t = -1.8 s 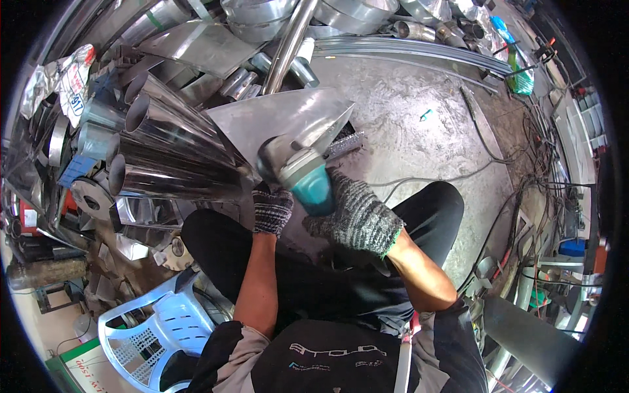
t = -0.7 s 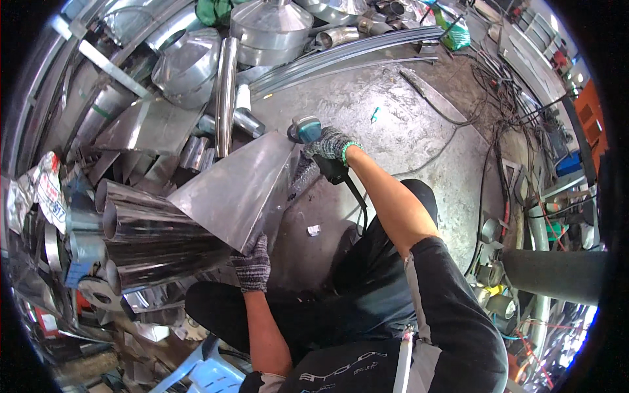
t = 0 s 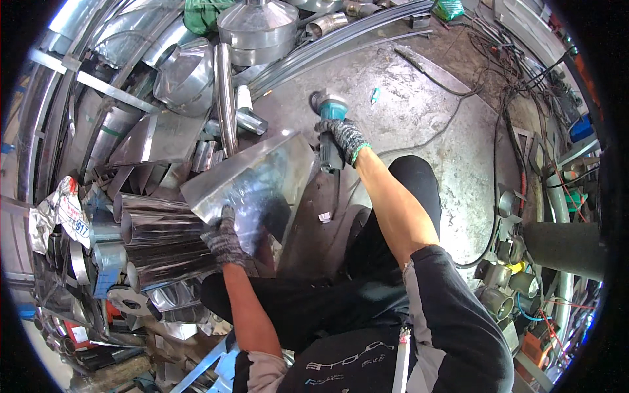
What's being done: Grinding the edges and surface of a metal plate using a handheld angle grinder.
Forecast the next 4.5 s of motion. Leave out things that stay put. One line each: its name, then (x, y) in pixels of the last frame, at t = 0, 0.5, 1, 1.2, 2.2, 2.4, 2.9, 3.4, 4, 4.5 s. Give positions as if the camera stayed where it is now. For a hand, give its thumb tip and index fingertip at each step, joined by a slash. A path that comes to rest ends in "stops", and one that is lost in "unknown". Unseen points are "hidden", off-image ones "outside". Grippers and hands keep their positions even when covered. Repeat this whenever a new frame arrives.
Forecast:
teal angle grinder: (332, 118) (314, 138) (305, 144) (316, 141) (318, 145) (309, 151) (318, 147) (322, 144) (313, 143) (316, 139)
folded steel plate hopper: (255, 195) (250, 189) (247, 191) (253, 187) (254, 189) (250, 188) (258, 188) (252, 191) (248, 191) (244, 189)
lit cigarette: (402, 361) (402, 361) (402, 361) (402, 361) (402, 361) (402, 361) (402, 361) (402, 361) (402, 361) (389, 321)
left hand: (228, 210)/(225, 223) (225, 200)/(225, 215) (228, 200)/(209, 213) (226, 199)/(205, 215) (224, 198)/(200, 211) (221, 199)/(202, 213) (225, 194)/(205, 202) (213, 202)/(209, 206) (207, 203)/(201, 207) (217, 316)/(194, 315)
right hand: (316, 127)/(318, 129) (303, 149)/(311, 149) (302, 156)/(311, 148) (302, 157)/(315, 146) (306, 161)/(320, 147) (303, 168)/(315, 150) (310, 159)/(320, 155) (309, 153)/(316, 153) (302, 154)/(311, 153) (309, 149)/(316, 149)

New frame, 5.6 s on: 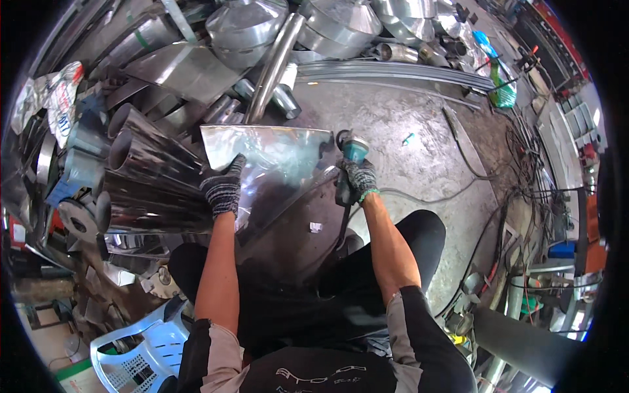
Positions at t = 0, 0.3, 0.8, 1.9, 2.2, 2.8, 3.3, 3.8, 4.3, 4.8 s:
teal angle grinder: (354, 157) (349, 159) (352, 156) (344, 156) (343, 154) (332, 151) (324, 152) (318, 150) (319, 150) (307, 147)
folded steel plate hopper: (270, 167) (269, 169) (272, 167) (271, 167) (270, 166) (267, 164) (261, 162) stops
right hand: (343, 162)/(347, 164) (336, 166)/(344, 162) (340, 165)/(352, 159) (334, 166)/(348, 156) (330, 166)/(346, 156) (320, 167)/(340, 153) (312, 166)/(330, 151) (308, 166)/(324, 150) (306, 166)/(324, 150) (295, 163)/(312, 147)

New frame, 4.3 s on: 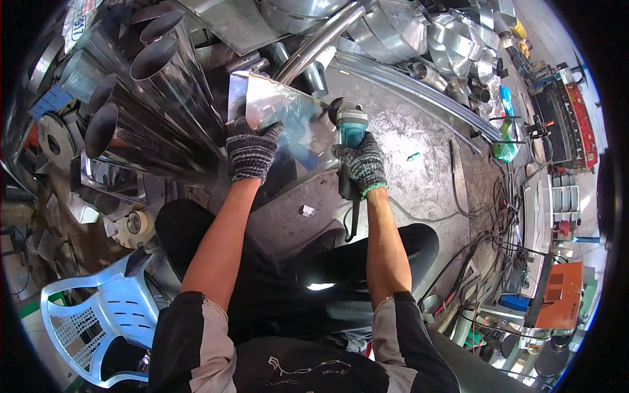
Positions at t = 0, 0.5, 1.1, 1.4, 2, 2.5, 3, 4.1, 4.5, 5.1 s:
teal angle grinder: (352, 138) (344, 131) (337, 133) (341, 130) (370, 144) (330, 121) (289, 112) (288, 117) (294, 115) (319, 122)
folded steel plate hopper: (287, 128) (282, 126) (280, 129) (282, 131) (294, 135) (279, 124) (262, 120) (261, 118) (262, 117) (274, 123)
right hand: (335, 148)/(355, 140) (328, 143)/(346, 132) (322, 146)/(340, 135) (324, 144)/(344, 132) (355, 148)/(368, 149) (314, 136)/(331, 122) (269, 133)/(293, 107) (272, 134)/(298, 112) (274, 132)/(303, 109) (302, 139)/(327, 121)

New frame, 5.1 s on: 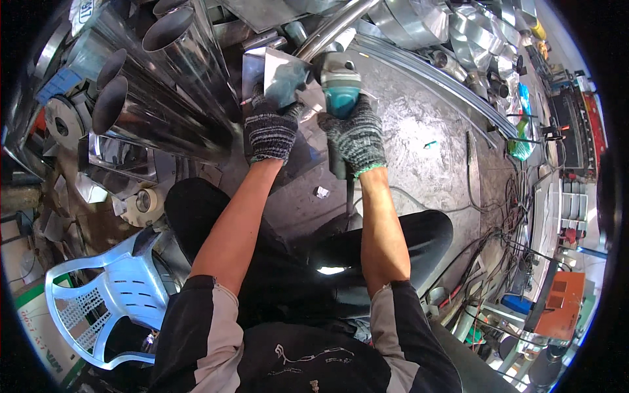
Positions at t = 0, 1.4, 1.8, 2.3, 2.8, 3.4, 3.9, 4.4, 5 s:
teal angle grinder: (341, 102) (363, 114) (378, 122) (375, 119) (355, 112) (452, 175) (447, 180) (447, 179) (443, 177)
folded steel plate hopper: (293, 101) (311, 114) (311, 116) (308, 112) (299, 107) (324, 124) (413, 148) (413, 148) (297, 113)
lit cigarette: hidden hidden hidden hidden hidden (238, 85) (394, 311) (425, 344) (420, 362)
left hand: (301, 104)/(276, 91) (306, 106)/(270, 89) (298, 107)/(259, 92) (301, 111)/(266, 93) (298, 108)/(266, 89) (273, 86)/(243, 70) (404, 204)/(386, 195) (416, 153)/(392, 128) (253, 29)/(259, 43)
right hand: (323, 119)/(349, 101) (348, 128)/(367, 118) (366, 131)/(382, 126) (363, 130)/(379, 120) (339, 129)/(362, 115) (448, 178)/(440, 170) (454, 176)/(435, 172) (450, 176)/(437, 174) (448, 173)/(434, 171)

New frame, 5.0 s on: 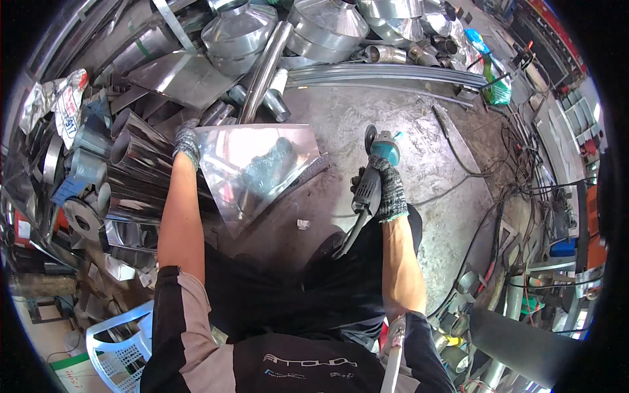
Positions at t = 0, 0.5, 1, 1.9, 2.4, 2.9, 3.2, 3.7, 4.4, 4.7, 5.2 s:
teal angle grinder: (377, 167) (347, 161) (334, 153) (333, 153) (331, 159) (337, 148) (309, 181) (271, 216) (255, 223) (261, 224) (337, 160)
left hand: (196, 117)/(207, 124) (244, 187)/(239, 180) (257, 194)/(242, 186) (261, 198)/(240, 186) (262, 202)/(244, 191) (263, 206)/(248, 197) (263, 202)/(246, 191) (267, 214)/(256, 201) (252, 206)/(252, 195) (265, 212)/(256, 199) (262, 206)/(242, 192)
right hand: (377, 161)/(369, 166) (337, 168)/(340, 166) (323, 159)/(326, 159) (318, 166)/(328, 168) (318, 172)/(329, 167) (327, 159)/(329, 164) (298, 199)/(306, 184) (262, 243)/(280, 211) (253, 249)/(267, 217) (254, 246)/(276, 214) (324, 172)/(334, 175)

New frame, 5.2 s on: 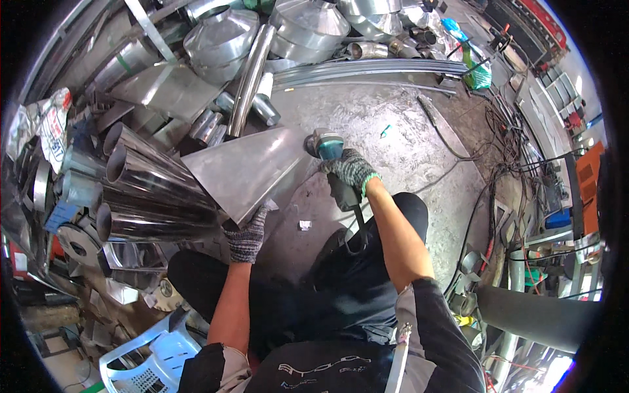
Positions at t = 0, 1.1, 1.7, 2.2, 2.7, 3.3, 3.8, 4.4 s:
teal angle grinder: (332, 155) (370, 152) (382, 156) (386, 157) (380, 156) (386, 157) (393, 157) (427, 162)
folded steel plate hopper: (249, 170) (242, 165) (264, 176) (276, 176) (269, 171) (279, 168) (264, 157) (285, 150)
left hand: (263, 210)/(239, 198) (227, 163)/(219, 159) (210, 172)/(217, 169) (264, 233)/(247, 213) (218, 135)/(227, 144) (219, 135)/(236, 135) (208, 129)/(199, 134) (252, 152)/(250, 153)
right hand: (322, 168)/(331, 170) (385, 154)/(377, 158) (382, 146)/(371, 150) (388, 148)/(376, 151) (383, 144)/(368, 147) (389, 148)/(376, 150) (386, 137)/(373, 137) (438, 152)/(420, 150)

